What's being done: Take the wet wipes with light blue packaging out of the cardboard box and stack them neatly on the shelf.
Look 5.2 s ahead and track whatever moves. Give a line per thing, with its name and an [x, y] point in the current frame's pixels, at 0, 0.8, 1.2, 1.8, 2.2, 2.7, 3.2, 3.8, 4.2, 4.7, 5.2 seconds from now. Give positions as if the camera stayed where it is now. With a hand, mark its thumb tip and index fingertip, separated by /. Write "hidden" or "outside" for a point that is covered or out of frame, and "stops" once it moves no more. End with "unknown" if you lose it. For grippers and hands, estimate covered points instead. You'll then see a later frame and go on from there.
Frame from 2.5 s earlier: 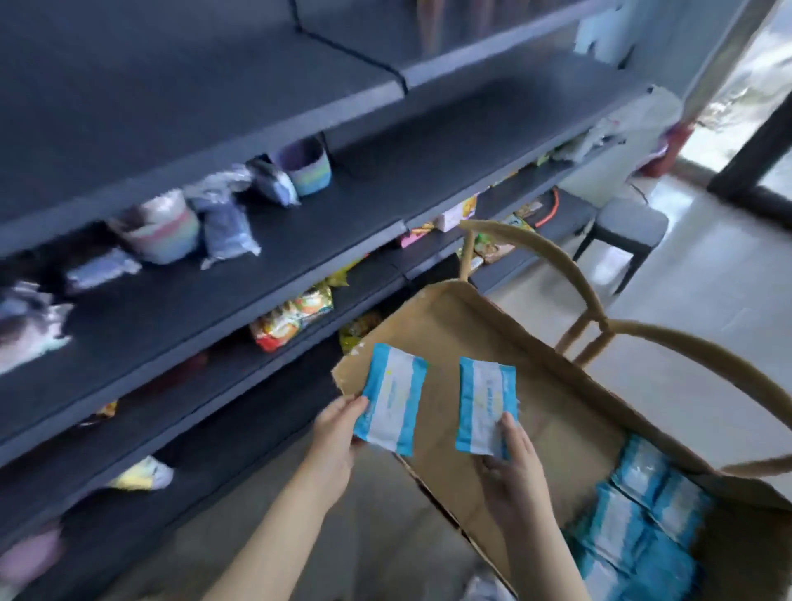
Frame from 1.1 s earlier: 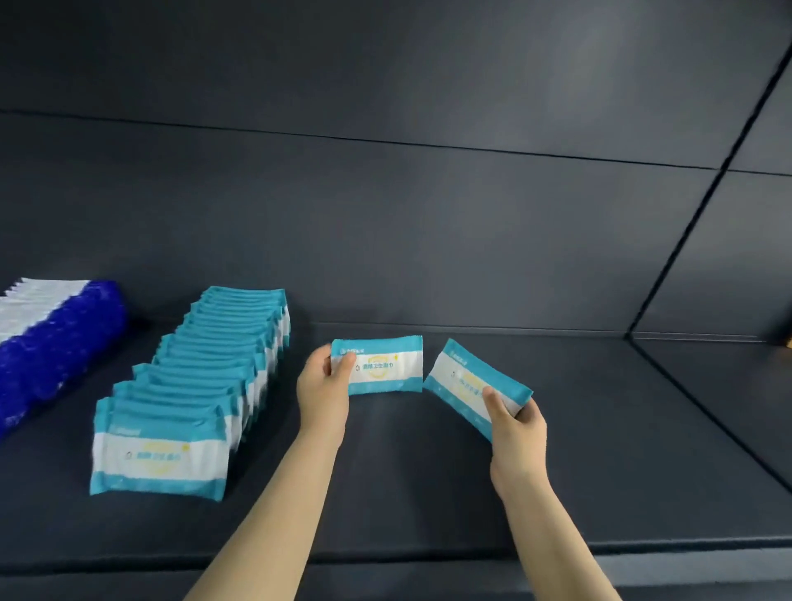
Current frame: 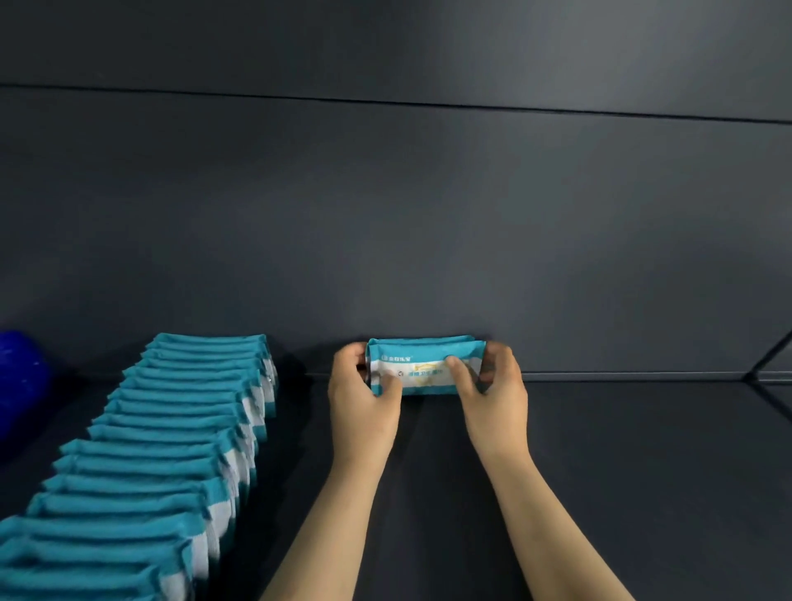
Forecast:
left hand: [389, 372]/[374, 344] [381, 446]/[360, 411] outside unknown
right hand: [449, 360]/[469, 352] [541, 426]/[534, 413] outside unknown

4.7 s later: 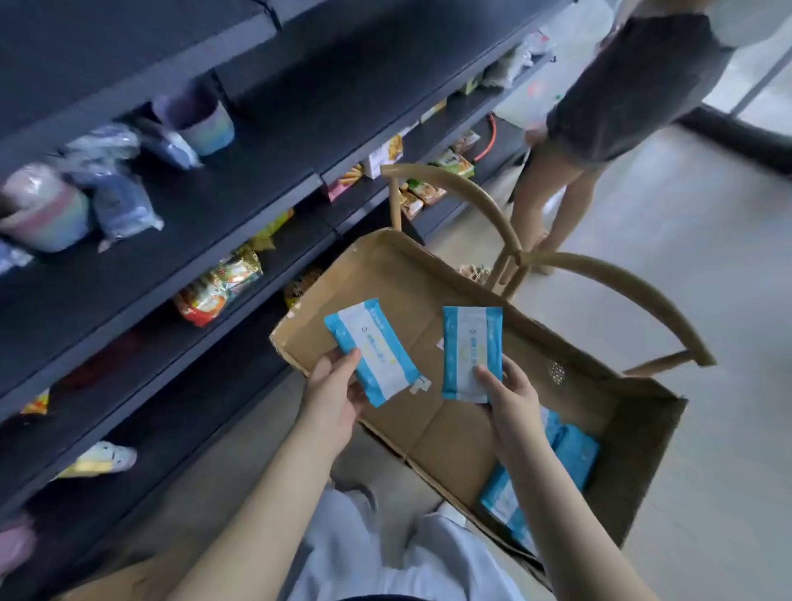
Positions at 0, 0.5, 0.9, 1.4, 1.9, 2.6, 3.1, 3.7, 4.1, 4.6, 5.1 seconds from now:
light blue wet wipes pack: [372, 352] outside outside outside outside outside outside hidden hidden hidden hidden
light blue wet wipes pack: [473, 353] [123, 215] outside outside outside outside outside outside stops
left hand: [357, 351]/[357, 340] outside outside outside outside outside outside outside outside [227, 280]/[233, 261] [426, 434]/[421, 425]
right hand: [473, 367]/[481, 351] [128, 215]/[140, 214] outside outside outside outside outside outside outside [350, 323]/[368, 312] [530, 509]/[534, 506]

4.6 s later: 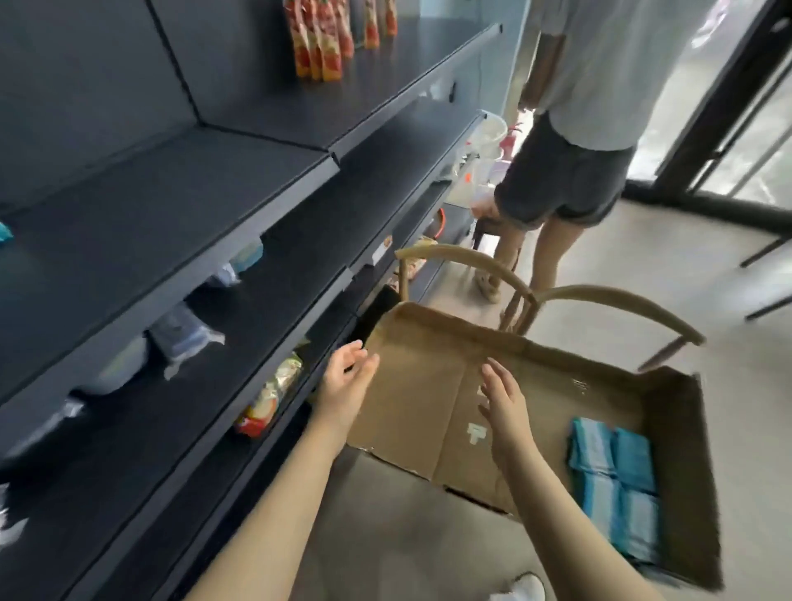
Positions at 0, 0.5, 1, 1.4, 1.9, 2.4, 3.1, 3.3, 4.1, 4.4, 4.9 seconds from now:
light blue wet wipes pack: [592, 445] [592, 445] [592, 445] [593, 445] [582, 436] [601, 393] [297, 358] [150, 359] outside outside outside
light blue wet wipes pack: [632, 459] [632, 459] [632, 459] [629, 454] [634, 449] [659, 386] [369, 324] [264, 309] [67, 205] [58, 192] [42, 192]
left hand: [375, 354]/[365, 340] [542, 457]/[528, 454] [579, 448]/[562, 447] [586, 430]/[576, 429] [569, 426]/[570, 426] [582, 384]/[586, 381] [265, 353]/[277, 339] [104, 355]/[128, 340] outside outside outside
right hand: [483, 364]/[485, 354] [653, 494]/[648, 496] [667, 474]/[663, 483] [630, 449]/[644, 463] [632, 451]/[647, 453] [666, 386]/[657, 378] [361, 318]/[346, 332] [262, 292]/[239, 303] [52, 184]/[57, 189] [44, 172]/[52, 166] [49, 180]/[55, 165]

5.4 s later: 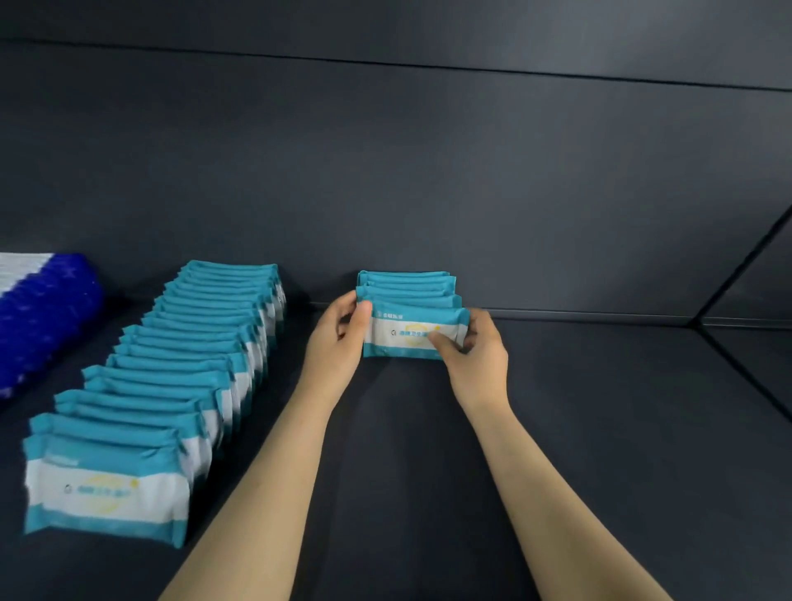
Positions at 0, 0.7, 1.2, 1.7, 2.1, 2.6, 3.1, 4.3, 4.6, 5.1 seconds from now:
light blue wet wipes pack: [416, 332] [400, 331] [407, 330] [404, 320] stops
left hand: [367, 304]/[366, 290] [373, 325]/[362, 289] [375, 325]/[365, 307] [408, 364]/[389, 323] outside unknown
right hand: [431, 331]/[451, 319] [435, 327]/[448, 313] [439, 327]/[454, 316] [574, 413]/[599, 385] outside unknown

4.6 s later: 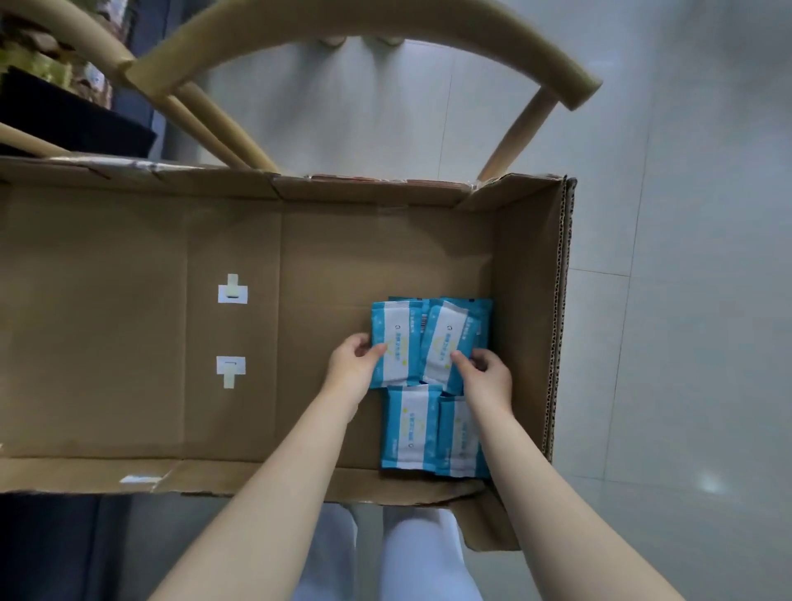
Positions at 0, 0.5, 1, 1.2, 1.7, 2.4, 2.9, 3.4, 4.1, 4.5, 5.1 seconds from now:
light blue wet wipes pack: [398, 342] [146, 389] hidden hidden hidden hidden hidden hidden hidden hidden hidden
light blue wet wipes pack: [450, 344] [315, 343] hidden hidden hidden hidden hidden hidden hidden hidden hidden
left hand: [382, 343]/[374, 338] [147, 387]/[148, 371] unknown
right hand: [455, 350]/[461, 351] [319, 335]/[321, 325] unknown

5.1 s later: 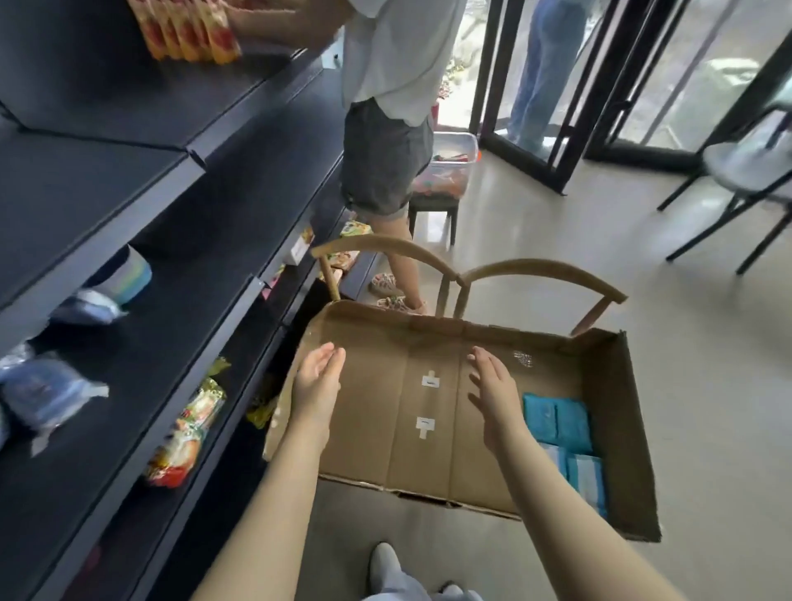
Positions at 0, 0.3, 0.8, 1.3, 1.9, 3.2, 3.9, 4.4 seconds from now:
light blue wet wipes pack: [540, 418] [540, 418] [540, 418] [542, 412] [526, 418] outside outside outside
light blue wet wipes pack: [573, 424] [573, 424] [573, 424] [571, 418] [552, 424] [64, 328] outside outside
left hand: [340, 349]/[335, 343] [412, 378]/[409, 377] [495, 408]/[487, 412] [538, 407]/[519, 408] [521, 413]/[510, 418] outside outside outside
right hand: [476, 351]/[473, 347] [535, 393]/[529, 393] [590, 413]/[583, 422] [576, 405]/[582, 413] [557, 420]/[562, 424] outside/[42, 293] outside outside

